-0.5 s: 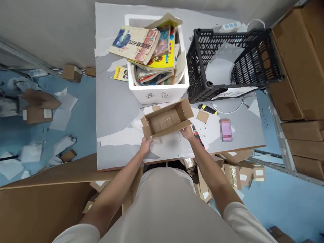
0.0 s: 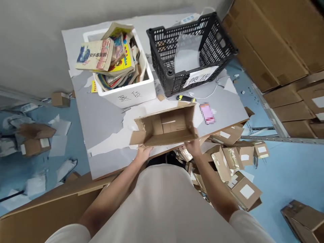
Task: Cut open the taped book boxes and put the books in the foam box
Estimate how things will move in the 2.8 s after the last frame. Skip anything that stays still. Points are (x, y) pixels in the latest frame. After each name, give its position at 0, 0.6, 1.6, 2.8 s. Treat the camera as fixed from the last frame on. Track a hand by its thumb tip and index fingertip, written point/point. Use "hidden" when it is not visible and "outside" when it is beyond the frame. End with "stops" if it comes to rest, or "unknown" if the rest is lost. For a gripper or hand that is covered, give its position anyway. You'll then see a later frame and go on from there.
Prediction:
small open cardboard box with white label: (166, 126) (266, 161) (255, 200) hidden
white wrapping paper sheet: hidden (228, 141) (237, 174) hidden
left hand: (153, 146)/(150, 149) (232, 166)/(227, 153) (231, 166)/(225, 157) (86, 220)/(82, 216)
right hand: (182, 137)/(186, 125) (264, 187)/(283, 182) (264, 223)/(274, 225) (87, 190)/(85, 187)

